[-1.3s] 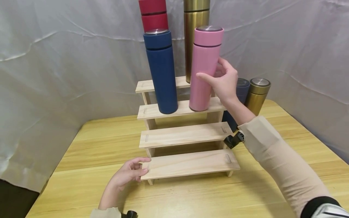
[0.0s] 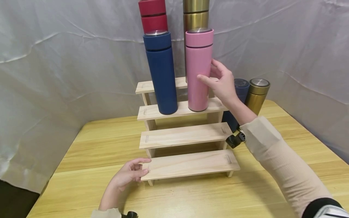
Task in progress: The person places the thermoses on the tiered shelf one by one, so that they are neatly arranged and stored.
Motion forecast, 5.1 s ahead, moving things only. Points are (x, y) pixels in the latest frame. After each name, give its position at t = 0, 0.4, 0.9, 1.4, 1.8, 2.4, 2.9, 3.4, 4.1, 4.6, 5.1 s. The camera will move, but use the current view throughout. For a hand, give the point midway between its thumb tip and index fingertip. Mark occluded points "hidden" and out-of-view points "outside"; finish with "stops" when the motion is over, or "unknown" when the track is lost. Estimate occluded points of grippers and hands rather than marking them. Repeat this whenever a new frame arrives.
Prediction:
right hand: (204, 67) (210, 71) (219, 79) (229, 85) (240, 89) (256, 94) (265, 96) (264, 99) (256, 100) (254, 102) (254, 105)

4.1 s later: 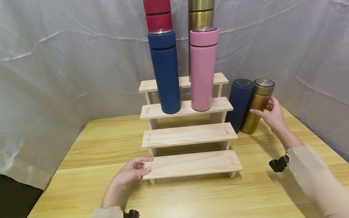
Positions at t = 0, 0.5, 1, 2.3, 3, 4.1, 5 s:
gold thermos: (256, 106) (257, 106) (258, 107) (270, 104) (275, 100) (250, 96) (208, 98)
right hand: (260, 101) (258, 102) (258, 106) (269, 102) (273, 100) (249, 97) (209, 96)

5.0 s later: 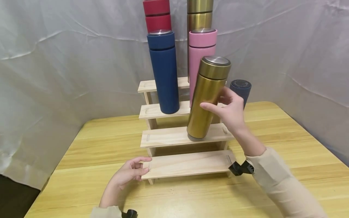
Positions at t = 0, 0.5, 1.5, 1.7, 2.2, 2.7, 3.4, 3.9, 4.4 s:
gold thermos: (207, 98) (188, 101) (169, 105) stops
right hand: (208, 97) (188, 99) (170, 102) (169, 102) (170, 101) (176, 103) (194, 109) (208, 112) (222, 115)

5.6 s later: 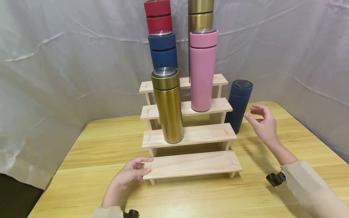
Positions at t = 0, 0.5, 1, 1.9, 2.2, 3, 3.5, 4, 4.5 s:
navy thermos with dark lid: (238, 106) (238, 106) (238, 106) (239, 106) (240, 108) (245, 108) (249, 107) (253, 106) (258, 102)
right hand: (250, 110) (248, 107) (244, 106) (240, 105) (240, 106) (245, 106) (251, 106) (253, 103) (258, 98)

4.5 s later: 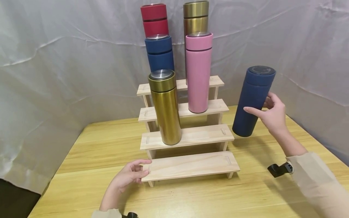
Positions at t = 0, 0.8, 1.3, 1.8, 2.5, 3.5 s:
navy thermos with dark lid: (252, 102) (254, 94) (249, 92) (231, 96) (211, 101) (204, 102)
right hand: (254, 99) (255, 93) (249, 91) (232, 94) (212, 99) (206, 100)

